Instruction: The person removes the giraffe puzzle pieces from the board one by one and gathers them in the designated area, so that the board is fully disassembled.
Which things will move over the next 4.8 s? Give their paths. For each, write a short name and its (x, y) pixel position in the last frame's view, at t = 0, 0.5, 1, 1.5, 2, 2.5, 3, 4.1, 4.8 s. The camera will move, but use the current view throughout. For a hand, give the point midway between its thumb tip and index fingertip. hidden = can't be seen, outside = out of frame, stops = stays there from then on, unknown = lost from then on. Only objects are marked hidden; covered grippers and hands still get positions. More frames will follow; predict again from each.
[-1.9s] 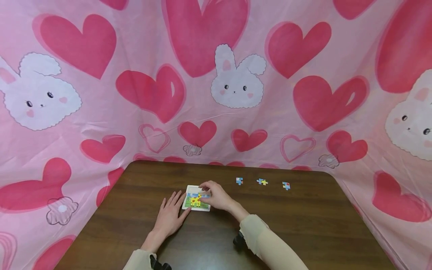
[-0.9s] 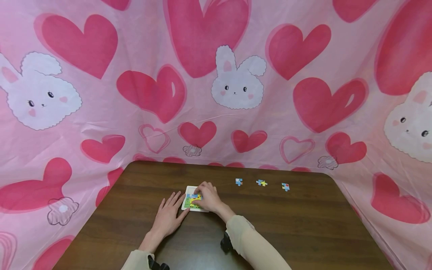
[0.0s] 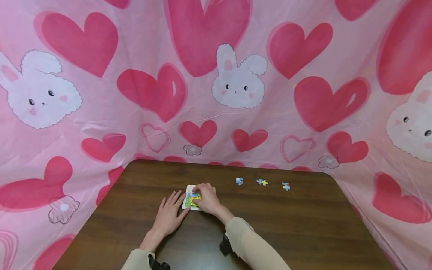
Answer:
blue and green puzzle piece with a yellow corner: (190, 197) (190, 195) (190, 195) (190, 194) (192, 193) (190, 194) (191, 192) (222, 181) (238, 192)
right hand: (191, 198) (189, 199) (189, 199) (189, 196) (190, 197) (189, 197) (191, 195) (223, 183) (239, 194)

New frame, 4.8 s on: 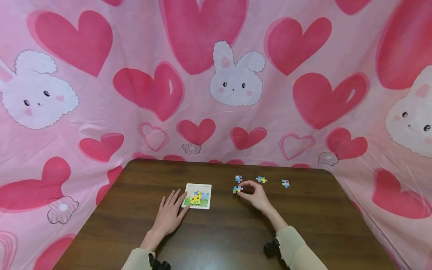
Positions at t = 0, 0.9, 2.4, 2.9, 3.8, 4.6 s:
blue and green puzzle piece with a yellow corner: (238, 190) (240, 198) stops
yellow spotted puzzle piece: (197, 196) (197, 196) (197, 196) (197, 195) (198, 194) (205, 187)
right hand: (239, 192) (240, 200) (199, 196) (196, 197) (195, 197) (205, 190)

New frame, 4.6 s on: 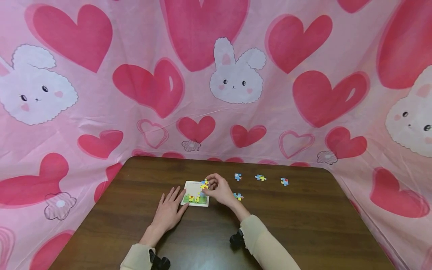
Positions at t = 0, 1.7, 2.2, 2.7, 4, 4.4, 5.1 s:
yellow spotted puzzle piece: (205, 184) (257, 193) (261, 196) stops
right hand: (204, 187) (257, 196) (261, 198) (261, 195) (202, 196) stops

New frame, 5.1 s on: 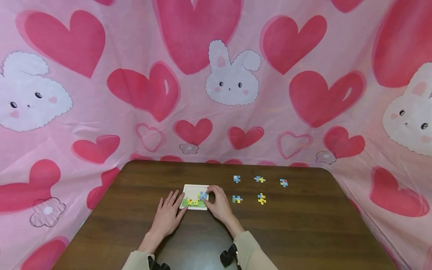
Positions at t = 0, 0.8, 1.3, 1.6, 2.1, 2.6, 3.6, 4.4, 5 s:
light blue puzzle piece with a yellow tab: (203, 196) (204, 197) (205, 197) (205, 196) (206, 196) (209, 193) (240, 190) (274, 195) (283, 200)
right hand: (204, 199) (205, 199) (205, 200) (206, 199) (205, 199) (209, 195) (241, 193) (276, 196) (285, 200)

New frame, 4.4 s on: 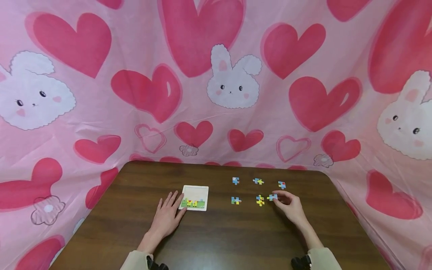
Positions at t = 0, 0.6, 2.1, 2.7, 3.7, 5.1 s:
light blue puzzle piece with a yellow tab: (273, 197) (282, 202) (286, 207) stops
right hand: (274, 198) (283, 202) (289, 208) (276, 200) (193, 205) (185, 205)

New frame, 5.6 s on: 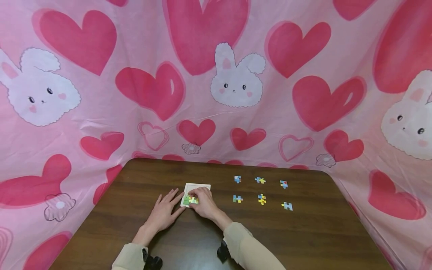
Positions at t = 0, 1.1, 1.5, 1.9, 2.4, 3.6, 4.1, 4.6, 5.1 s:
green and yellow corner puzzle piece: (187, 200) (187, 200) (188, 200) (187, 198) (198, 194) (234, 215) (236, 221) (236, 222) (235, 224)
right hand: (188, 203) (188, 202) (188, 201) (186, 200) (197, 197) (234, 215) (236, 222) (237, 223) (232, 216)

